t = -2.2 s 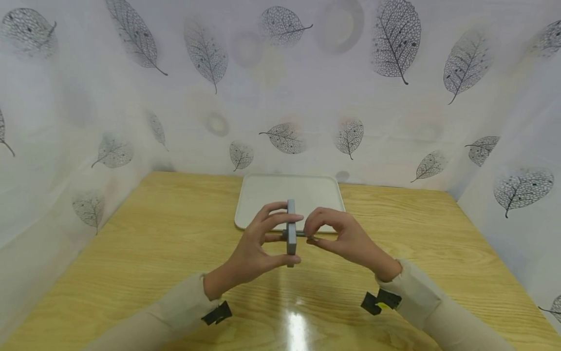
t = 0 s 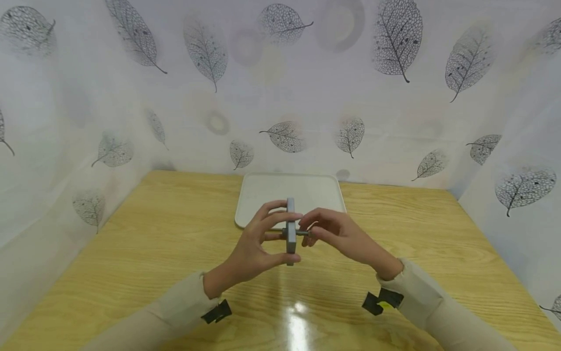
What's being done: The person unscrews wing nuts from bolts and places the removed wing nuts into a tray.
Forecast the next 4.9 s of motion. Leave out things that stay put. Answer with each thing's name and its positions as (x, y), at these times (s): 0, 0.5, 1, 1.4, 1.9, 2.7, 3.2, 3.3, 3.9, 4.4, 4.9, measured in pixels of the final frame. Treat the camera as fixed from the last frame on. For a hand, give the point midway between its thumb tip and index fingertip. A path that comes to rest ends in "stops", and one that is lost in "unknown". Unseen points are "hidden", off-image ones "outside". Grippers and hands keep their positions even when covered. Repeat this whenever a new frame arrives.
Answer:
right hand: (305, 229) (304, 237) (307, 238) (309, 239) (307, 239) (309, 241) (308, 235) stops

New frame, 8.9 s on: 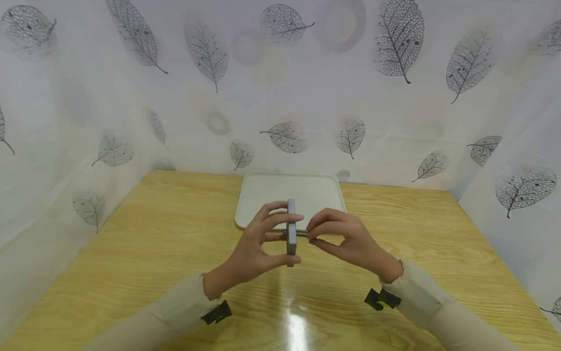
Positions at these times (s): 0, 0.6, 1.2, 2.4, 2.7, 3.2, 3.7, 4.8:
brass wing nut: (312, 236) (316, 234) (325, 219) (322, 189) (322, 190) (321, 195) (317, 195) hidden
right hand: (309, 243) (313, 237) (321, 222) (319, 190) (319, 190) (319, 196) (316, 196) (299, 200)

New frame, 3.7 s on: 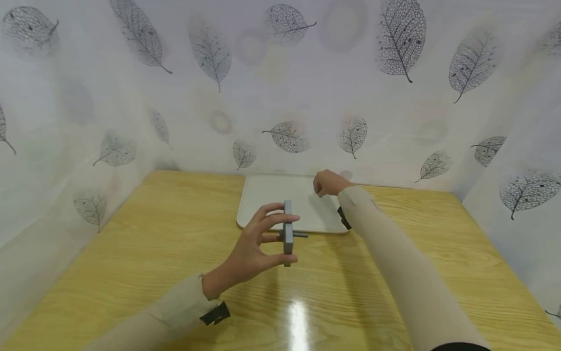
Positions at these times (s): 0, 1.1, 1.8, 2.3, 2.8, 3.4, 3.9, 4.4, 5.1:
brass wing nut: (318, 194) hidden (304, 196) stops
left hand: (297, 239) (298, 231) (296, 234) (296, 232) (295, 233) (295, 234) (291, 232) (286, 230) (278, 231)
right hand: (318, 195) (301, 199) (304, 198) (303, 197) (304, 194) (314, 196) (316, 207) (323, 219) (328, 223)

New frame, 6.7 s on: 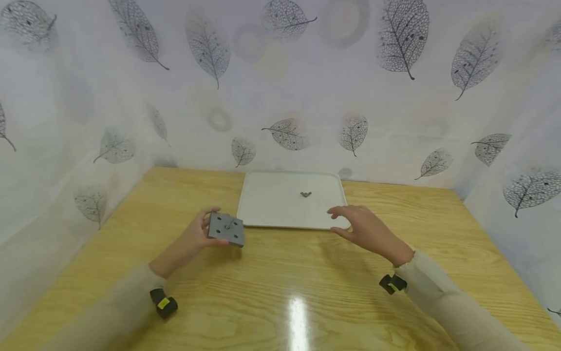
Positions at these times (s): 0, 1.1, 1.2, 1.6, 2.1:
left hand: (223, 224) (212, 226) stops

